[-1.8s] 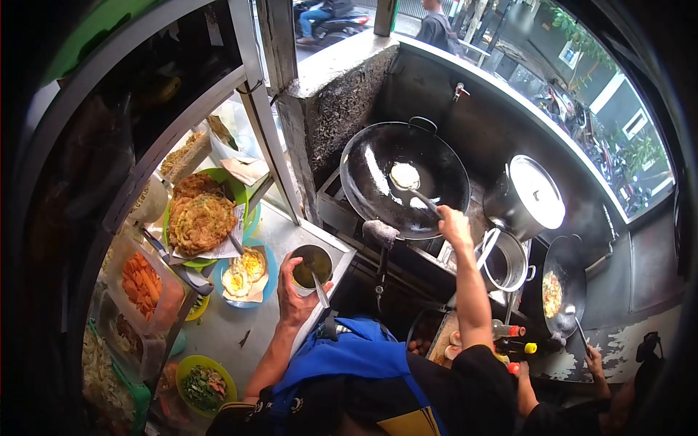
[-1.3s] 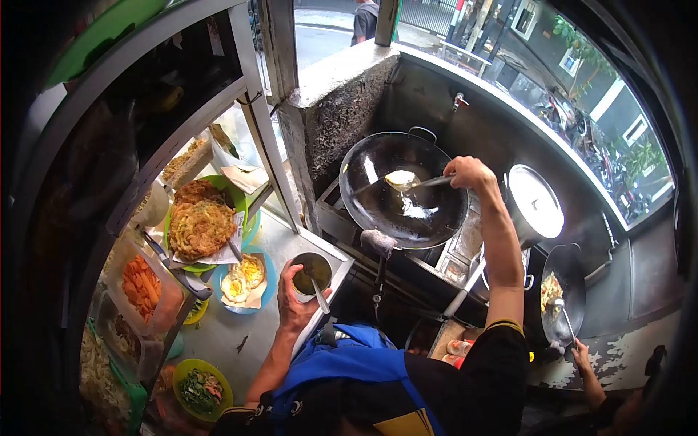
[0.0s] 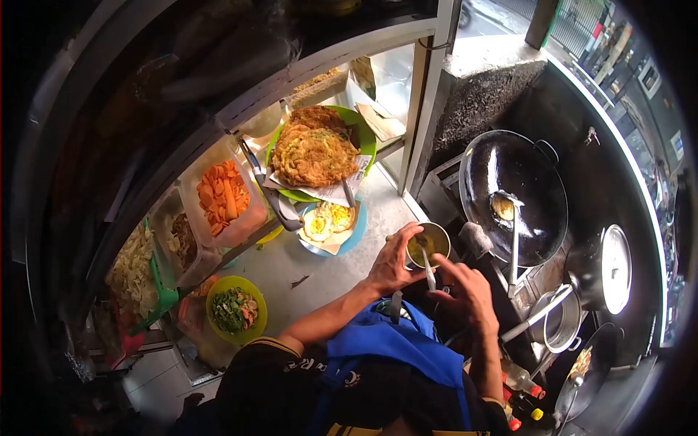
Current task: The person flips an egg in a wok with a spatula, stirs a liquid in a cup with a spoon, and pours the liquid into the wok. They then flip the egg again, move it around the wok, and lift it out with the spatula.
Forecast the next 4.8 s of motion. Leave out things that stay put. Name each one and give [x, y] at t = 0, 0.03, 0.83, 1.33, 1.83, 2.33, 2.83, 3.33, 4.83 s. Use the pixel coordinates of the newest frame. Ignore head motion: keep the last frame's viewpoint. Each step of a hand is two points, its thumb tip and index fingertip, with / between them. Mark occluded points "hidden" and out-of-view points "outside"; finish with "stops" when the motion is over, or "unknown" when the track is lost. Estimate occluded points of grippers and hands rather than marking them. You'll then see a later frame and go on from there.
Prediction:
long metal spatula: [516, 234] [516, 234] [516, 234] [516, 234] [516, 234] [515, 234] [531, 231] [507, 231] [493, 222]
metal cup: [428, 245] [429, 246] [432, 258] [435, 252] [432, 250] [411, 248] [409, 248] [417, 246] [505, 194]
metal spoon: [429, 269] [430, 271] [459, 250] [444, 267] [412, 260] [383, 254] [381, 254] [388, 252] [487, 179]
left hand: [432, 272]/[420, 228] [432, 274]/[421, 229] [435, 278]/[427, 235] [440, 278]/[428, 231] [429, 280]/[428, 254] [419, 272]/[397, 258] [417, 274]/[396, 257] [424, 272]/[405, 253] [497, 217]/[497, 190]
right hand: [440, 289]/[438, 260] [437, 287]/[434, 261] [460, 257]/[459, 254] [449, 270]/[448, 263] [436, 290]/[436, 266] [503, 278]/[516, 269] [528, 271]/[538, 257] [511, 273]/[519, 259] [496, 256]/[501, 246]

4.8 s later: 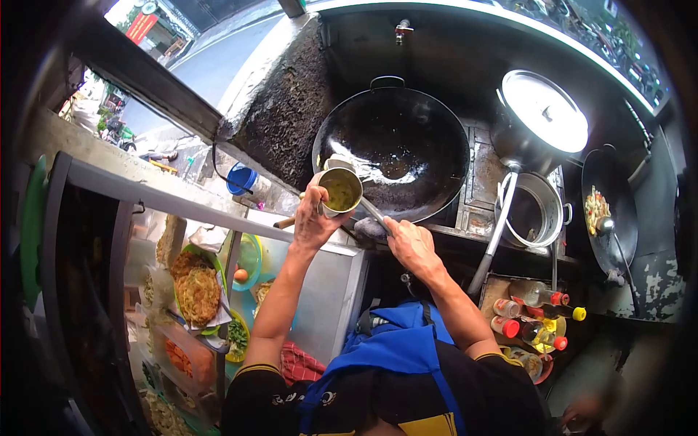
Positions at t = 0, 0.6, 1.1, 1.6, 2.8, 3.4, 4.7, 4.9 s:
long metal spatula: [369, 207] [367, 191] [375, 189] [369, 184] [365, 197] [350, 201] [342, 203] [345, 204]
metal cup: [339, 189] [375, 156] [375, 149] [364, 117] [372, 122] [294, 265] [277, 258] [277, 258]
metal spoon: [311, 196] [383, 156] [399, 159] [401, 142] [348, 118] [285, 282] [284, 267] [284, 267]
fried egg: hidden [341, 155] [349, 148] hidden [329, 158] [318, 170] [309, 173] [312, 173]
left hand: [354, 212]/[326, 196] [371, 170]/[374, 148] [374, 158]/[385, 146] [385, 125]/[384, 120] [391, 136]/[355, 129] [318, 266]/[292, 275] [413, 286]/[403, 279] [411, 283]/[402, 280]

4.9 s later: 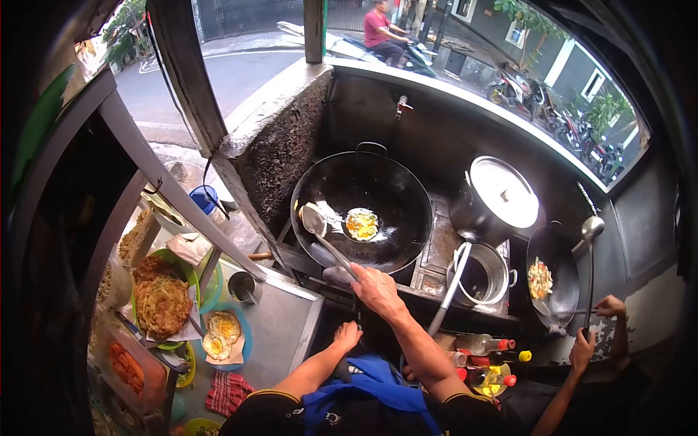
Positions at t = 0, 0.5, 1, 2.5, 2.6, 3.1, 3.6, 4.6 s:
long metal spatula: [330, 247] [332, 249] [332, 250] [329, 252] [329, 251] [324, 249] [357, 241] [363, 206]
fried egg: [308, 214] [310, 216] [309, 218] [301, 227] [300, 226] [297, 230] [299, 234] [334, 185]
long metal ladle: [453, 286] [453, 286] [453, 284] [352, 245] [347, 244] [335, 253] [329, 260] [314, 235]
left hand: [364, 333]/[354, 329] [396, 327]/[394, 324] [445, 315]/[437, 311] [385, 281]/[389, 273] [382, 280]/[386, 273] [374, 275]/[380, 274] [374, 279]/[376, 284] [360, 286]/[355, 282]
right hand: [355, 284]/[355, 266] [355, 284]/[354, 266] [356, 283]/[354, 265] [353, 279]/[352, 261] [353, 277]/[352, 262] [356, 274]/[355, 257] [400, 258]/[393, 239] [398, 233]/[390, 218]

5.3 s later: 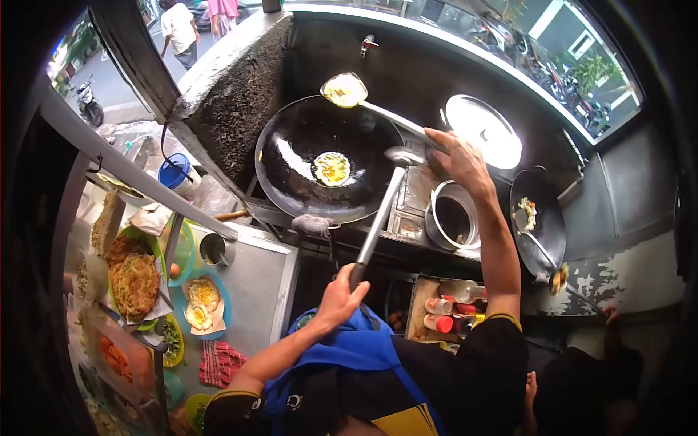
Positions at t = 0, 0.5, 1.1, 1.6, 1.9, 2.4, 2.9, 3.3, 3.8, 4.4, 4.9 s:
long metal spatula: [387, 116] [367, 175] [248, 278] [218, 286] [220, 279] [350, 222] [484, 216] [481, 243] [475, 258] [471, 247] [478, 241]
fried egg: [345, 89] [309, 157] [213, 285] [205, 313] stops
long metal ladle: [381, 216] [429, 232] stops
left hand: [368, 283]/[358, 268] [428, 279]/[419, 256] [400, 301]/[390, 271] [348, 297]/[340, 285] [348, 301]/[348, 297] [328, 292]/[314, 293] [341, 281]/[334, 274] [341, 281]/[334, 275] [339, 291]/[330, 275] [327, 295]/[321, 285] [317, 302]/[323, 305]
right hand: [440, 155]/[431, 133] [443, 214]/[427, 190] [317, 271]/[285, 267] [254, 283]/[236, 283] [274, 280]/[249, 277] [437, 294]/[429, 264] [485, 289]/[494, 268] [481, 300]/[484, 286] [482, 300]/[489, 279] [482, 276]/[484, 258] [486, 292]/[493, 273]

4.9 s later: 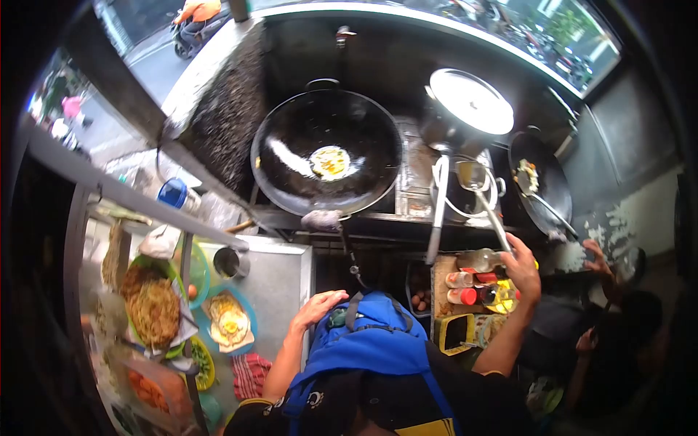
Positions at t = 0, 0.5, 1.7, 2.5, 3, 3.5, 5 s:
long metal spatula: [487, 207] [405, 197] [355, 147] [355, 180] [355, 180] [355, 180] hidden
left hand: [341, 295]/[346, 297] [340, 315]/[345, 305] [323, 325]/[324, 312] [322, 332]/[321, 320] [321, 336]/[320, 325] [319, 344]/[316, 331] [323, 388]/[320, 380]
right hand: [504, 255]/[508, 237] [450, 241]/[446, 215] [389, 175]/[374, 161] [348, 254]/[344, 251] [349, 276]/[349, 273] [342, 287]/[339, 284] [253, 323]/[254, 322]

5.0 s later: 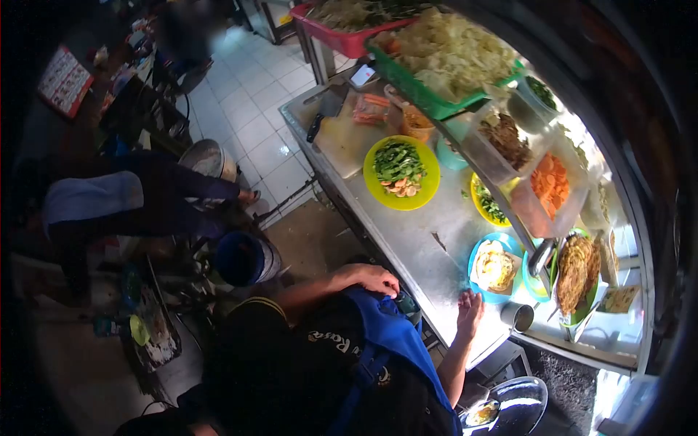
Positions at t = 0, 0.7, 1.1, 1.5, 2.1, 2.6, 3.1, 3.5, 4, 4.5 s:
left hand: [394, 297]/[396, 294] [341, 239]/[350, 245] [341, 244]/[349, 251] [345, 253]/[349, 261] [345, 251]/[348, 260] [344, 249]/[348, 257] [344, 251]/[349, 259] [345, 249]/[349, 257] [345, 256]/[351, 262] [347, 260]/[352, 267]
right hand: [479, 294]/[476, 291] [442, 269]/[439, 268] [433, 265]/[431, 269] [382, 279]/[378, 285] [381, 291]/[387, 290] [379, 289]/[392, 282] [383, 287]/[390, 280] [374, 286]/[389, 280] [376, 289]/[384, 283] [370, 291]/[379, 287]

